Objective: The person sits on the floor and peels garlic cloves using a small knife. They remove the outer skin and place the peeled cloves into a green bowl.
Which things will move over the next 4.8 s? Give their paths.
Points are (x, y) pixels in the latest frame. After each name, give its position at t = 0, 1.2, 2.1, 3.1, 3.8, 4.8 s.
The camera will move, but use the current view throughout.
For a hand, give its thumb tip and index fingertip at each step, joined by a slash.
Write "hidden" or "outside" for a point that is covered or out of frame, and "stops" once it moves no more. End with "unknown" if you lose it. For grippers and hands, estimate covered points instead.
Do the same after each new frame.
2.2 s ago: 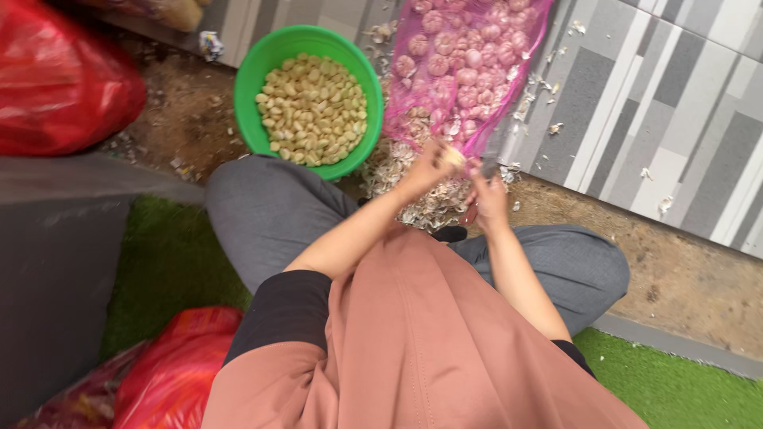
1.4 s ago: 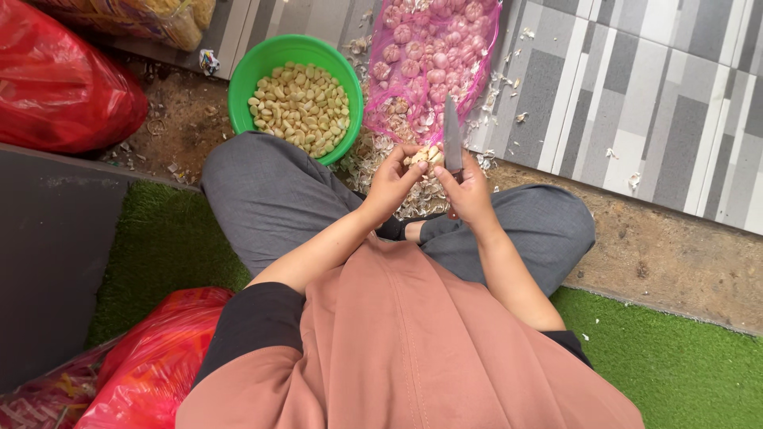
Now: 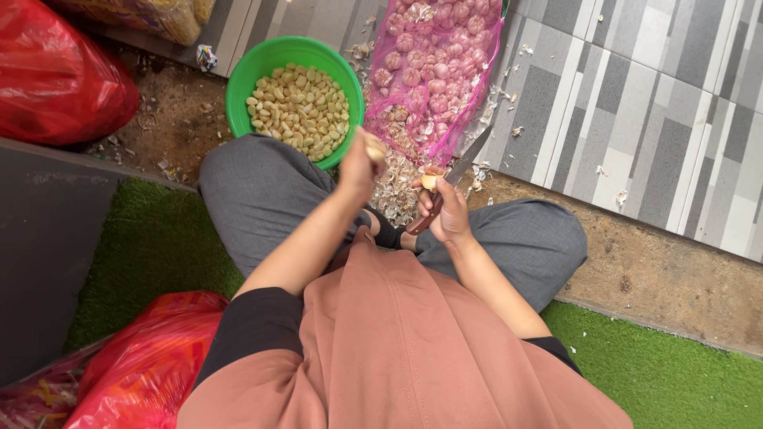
small knife with brown handle: (453, 176) (473, 163) (471, 158) (462, 164) (458, 161) (479, 163)
garlic piece with loose skin: (429, 181) (437, 165) (443, 168) (431, 172) (426, 172) hidden
left hand: (358, 127)/(375, 137) (435, 173)/(428, 166) (418, 164)/(425, 167) (434, 180)/(429, 171) (427, 182)/(425, 163) (344, 112)/(317, 93)
right hand: (441, 179)/(429, 168) (439, 173)/(450, 158) (446, 176)/(448, 160) (441, 176)/(440, 172) (435, 180)/(435, 170) (464, 182)/(466, 166)

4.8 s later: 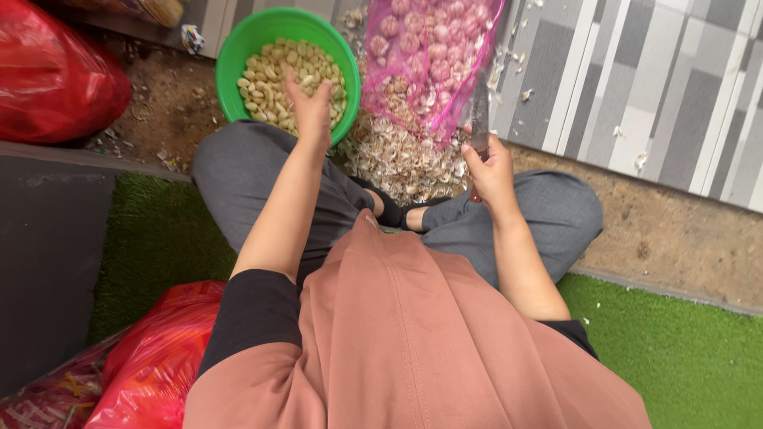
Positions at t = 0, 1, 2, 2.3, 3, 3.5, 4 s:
small knife with brown handle: (479, 129) (473, 170) (495, 120) (485, 123) (462, 127) (460, 119) (455, 123)
single garlic clove: hidden hidden (451, 100) (461, 136) (444, 151) (431, 142) (416, 130)
left hand: (331, 81)/(301, 62) (434, 200)/(433, 203) (455, 101)/(454, 96) (459, 141)/(461, 129) (439, 151)/(442, 145) (433, 151)/(438, 134) (413, 135)/(419, 122)
right hand: (464, 151)/(465, 132) (463, 188)/(466, 180) (483, 139)/(483, 127) (477, 146)/(476, 122) (451, 158)/(449, 140) (452, 144)/(455, 134) (444, 145)/(453, 119)

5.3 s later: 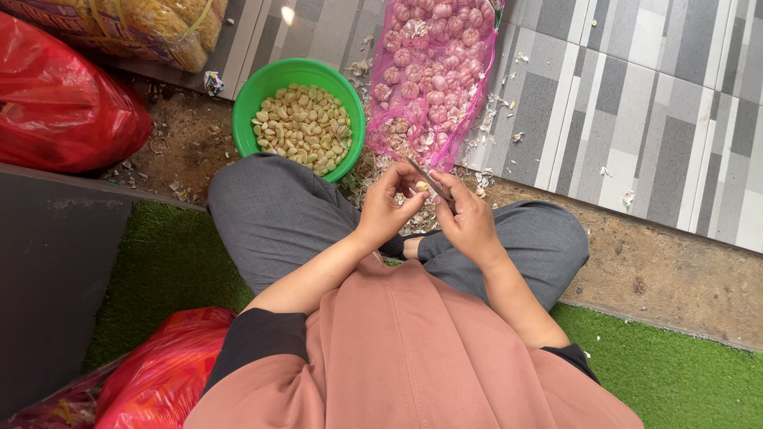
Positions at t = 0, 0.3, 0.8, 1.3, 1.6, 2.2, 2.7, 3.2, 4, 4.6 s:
small knife with brown handle: (432, 182) (432, 180) (459, 164) (430, 178) (427, 175) (430, 176) (447, 177) (431, 177) (424, 183) (423, 186)
left hand: (427, 194)/(420, 173) (429, 196)/(420, 169) (419, 189)/(415, 169) (424, 194)/(423, 179) (427, 193)/(425, 178) (427, 196)/(419, 177) (422, 190)/(424, 172) (424, 190)/(424, 176) (420, 195)/(409, 189) (424, 196)/(414, 189)
right hand: (437, 199)/(436, 173) (441, 198)/(438, 183) (456, 186)/(458, 173) (439, 199)/(437, 179) (439, 197)/(438, 179) (441, 200)/(440, 180) (444, 193)/(448, 166) (439, 193)/(437, 177) (432, 205)/(431, 180) (437, 205)/(434, 184)

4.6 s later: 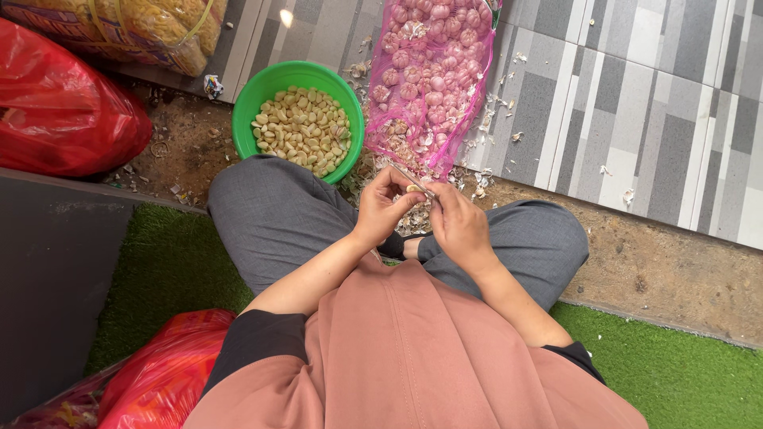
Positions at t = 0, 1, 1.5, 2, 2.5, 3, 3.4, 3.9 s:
small knife with brown handle: (420, 186) (433, 175) (433, 178) (434, 180) (447, 175) (444, 191) (443, 192) (442, 202)
single garlic clove: (414, 188) (416, 185) (419, 187) (422, 185) (382, 164) hidden hidden hidden
left hand: (421, 195)/(411, 189) (418, 193)/(416, 176) (420, 195)/(410, 168) (417, 192)/(412, 165) (379, 156)/(382, 158) (352, 140)/(342, 132) (340, 152)/(350, 134) (334, 146)/(334, 137)
right hand: (434, 204)/(431, 184) (438, 193)/(439, 177) (440, 203)/(438, 178) (443, 198)/(441, 183) (444, 191)/(446, 190) (433, 200)/(438, 195) (434, 200)/(437, 201) (434, 210)/(434, 209)

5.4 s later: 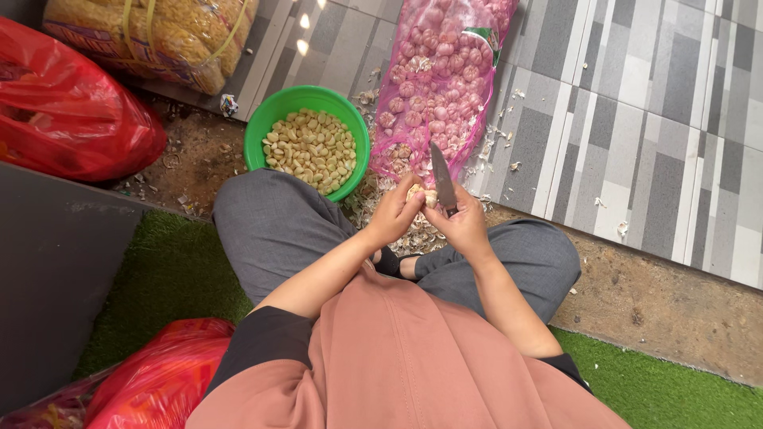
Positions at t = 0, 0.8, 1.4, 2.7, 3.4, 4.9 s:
small knife with brown handle: (444, 182) (450, 184) (451, 190) (466, 178) (428, 186) (427, 190)
plump garlic clove: (430, 197) (430, 197) (433, 197) (444, 186) (416, 189) (416, 195)
small garlic clove: hidden (424, 201) (424, 201) (409, 192) (399, 193) (401, 198)
left hand: (422, 194)/(423, 187) (410, 191)/(416, 198) (360, 145)/(346, 143) (420, 198)/(419, 184) (420, 195)/(415, 187) (421, 204)/(411, 190)
right hand: (426, 208)/(430, 187) (428, 202)/(428, 192) (444, 199)/(431, 198) (454, 189)/(449, 178) (433, 203)/(433, 188) (432, 208)/(428, 192)

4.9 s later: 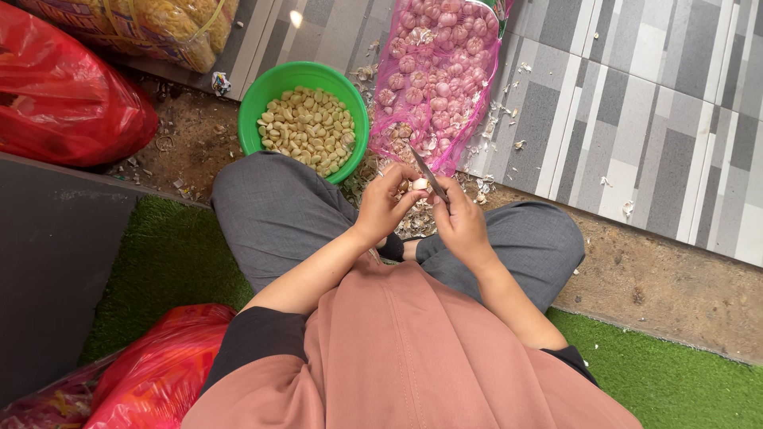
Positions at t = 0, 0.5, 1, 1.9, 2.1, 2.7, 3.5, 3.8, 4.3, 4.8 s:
small knife with brown handle: (432, 179) (439, 170) (446, 175) (460, 161) (454, 170) (419, 180) (430, 175) (455, 169) (421, 188) (437, 177)
left hand: (425, 193)/(415, 179) (428, 198)/(422, 183) (418, 187)/(422, 170) (405, 174)/(415, 159) (416, 184)/(419, 163) (427, 192)/(422, 181) (424, 193)/(421, 176) (421, 192)/(420, 176) (425, 197)/(427, 178) (420, 191)/(422, 180)
right hand: (436, 198)/(433, 180) (442, 193)/(445, 182) (442, 189)/(446, 179) (458, 184)/(459, 174) (448, 187)/(454, 181) (436, 200)/(433, 179) (437, 201)/(439, 177) (453, 182)/(456, 165) (440, 206)/(433, 183) (446, 195)/(444, 177)

